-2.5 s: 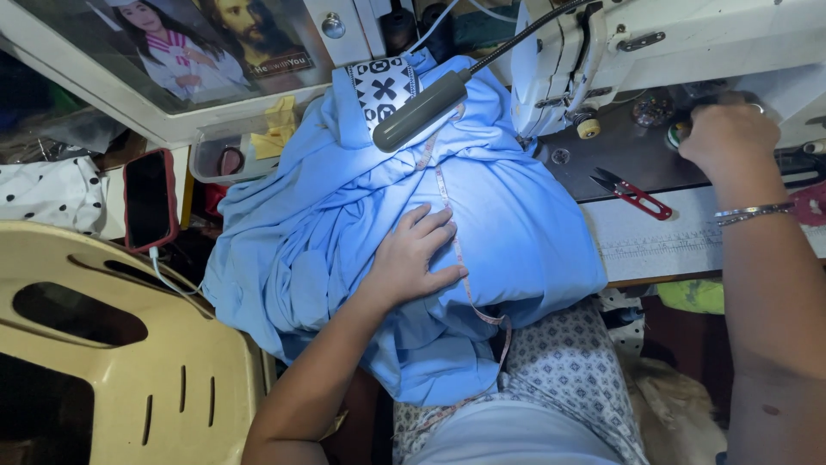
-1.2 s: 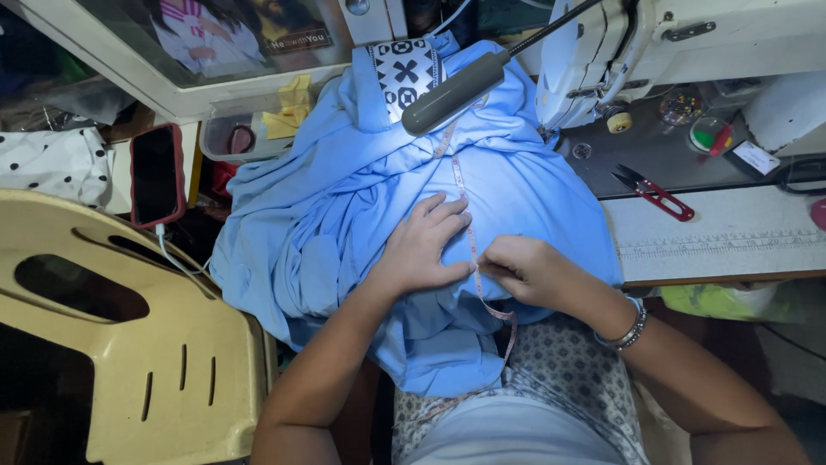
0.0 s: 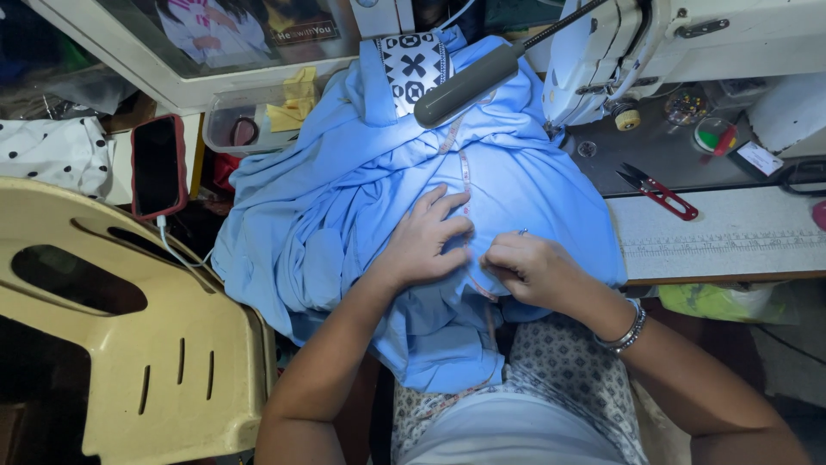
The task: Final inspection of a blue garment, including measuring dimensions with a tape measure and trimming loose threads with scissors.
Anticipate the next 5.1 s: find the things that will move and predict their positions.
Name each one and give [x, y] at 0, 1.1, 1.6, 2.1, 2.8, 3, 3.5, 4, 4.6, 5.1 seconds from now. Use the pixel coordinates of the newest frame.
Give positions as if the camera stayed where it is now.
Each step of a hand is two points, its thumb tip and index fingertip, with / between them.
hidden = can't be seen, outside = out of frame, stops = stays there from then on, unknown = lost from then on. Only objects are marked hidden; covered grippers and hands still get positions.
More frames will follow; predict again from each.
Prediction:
pink tape measure: [469, 252] [458, 246] [456, 249] [457, 246] [450, 245] [449, 249] [475, 320] outside [462, 448] outside
yellow tailor's chalk: hidden hidden hidden hidden [688, 198] [702, 199] [736, 200] stops
left hand: [465, 253]/[468, 233] [459, 267]/[462, 236] [458, 273]/[465, 237] [457, 274]/[467, 238] [445, 256]/[461, 246] [442, 235]/[457, 226] [419, 366]/[448, 361] outside/[238, 436] [429, 455]/[422, 445] outside
right hand: [490, 264]/[500, 276] [511, 261]/[512, 282] [479, 264]/[483, 283] [487, 261]/[490, 280] [699, 203]/[694, 190] [737, 205]/[729, 179] [590, 312]/[578, 267] outside/[639, 459] outside outside

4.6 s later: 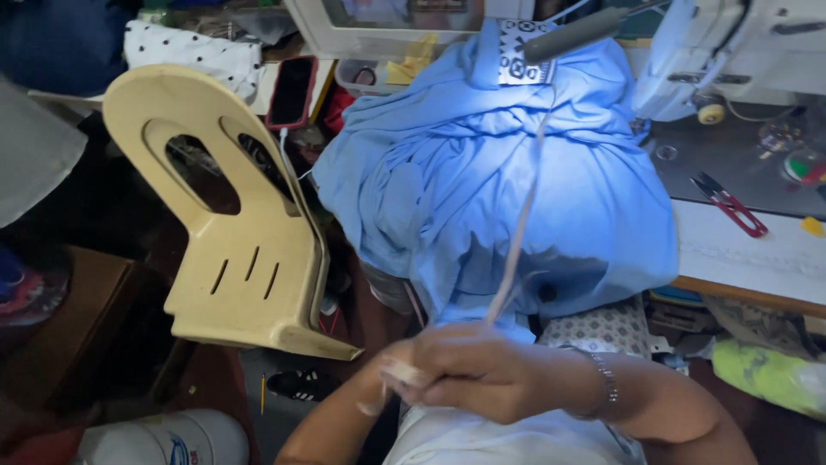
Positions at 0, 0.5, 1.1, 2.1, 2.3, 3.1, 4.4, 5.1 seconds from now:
pink tape measure: [497, 310] [403, 318] [390, 213] [398, 41] [409, 47] [431, 89] stops
left hand: [454, 356]/[448, 353] [269, 330]/[276, 303] [260, 250]/[262, 248] [330, 102]/[333, 111] [345, 127]/[343, 123] [435, 261]/[415, 246] [361, 189]/[360, 189] [333, 158]/[320, 150]
right hand: [433, 387]/[420, 392] [552, 360]/[522, 363] [555, 169]/[543, 162] outside [520, 31]/outside [602, 283]/[619, 291] [695, 318]/[699, 313] [615, 292]/[620, 292]

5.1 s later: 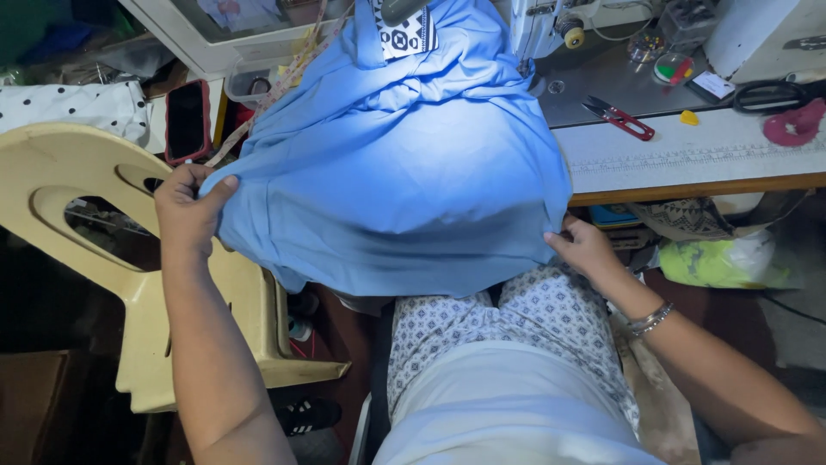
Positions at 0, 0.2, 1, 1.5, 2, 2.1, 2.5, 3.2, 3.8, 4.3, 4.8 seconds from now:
light blue garment: [407, 161] [408, 166] [404, 171] [397, 186] [427, 170] [425, 167] [401, 169] [403, 222] [418, 221] [433, 226] [424, 214]
left hand: [232, 177]/[217, 173] [217, 177]/[204, 173] [214, 206]/[211, 199] [210, 206]/[204, 205] [202, 174]/[204, 179] [202, 173]/[203, 178] [223, 191]/[226, 196] [521, 331]/[480, 302] outside outside unknown
right hand: [543, 232]/[549, 230] [551, 249]/[551, 247] [565, 306]/[567, 309] [572, 340]/[567, 331] [644, 147]/[658, 136] [638, 145]/[652, 133] [599, 315]/[585, 312] outside [528, 300]/[481, 302] [604, 250]/[568, 242] [559, 225]/[558, 224]

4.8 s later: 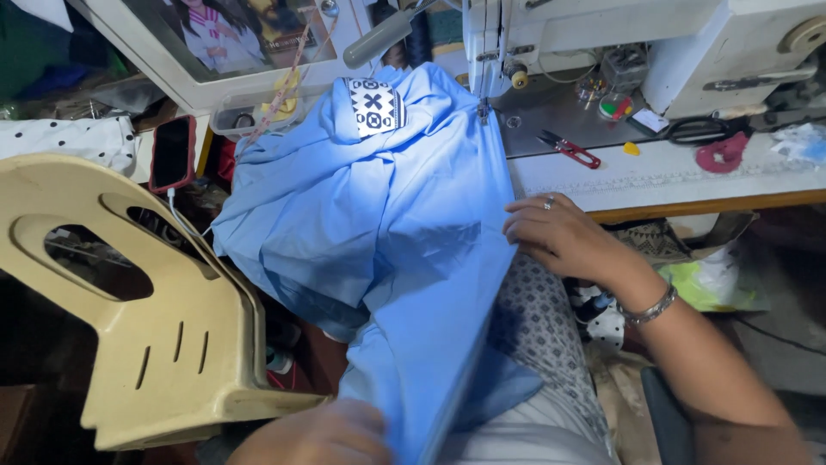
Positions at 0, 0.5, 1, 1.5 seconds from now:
light blue garment: [394, 239] [354, 254] [344, 248] [352, 192]
right hand: [512, 245]/[511, 244] [444, 233]/[442, 232] [464, 183]/[460, 187] [509, 166]/[483, 151]

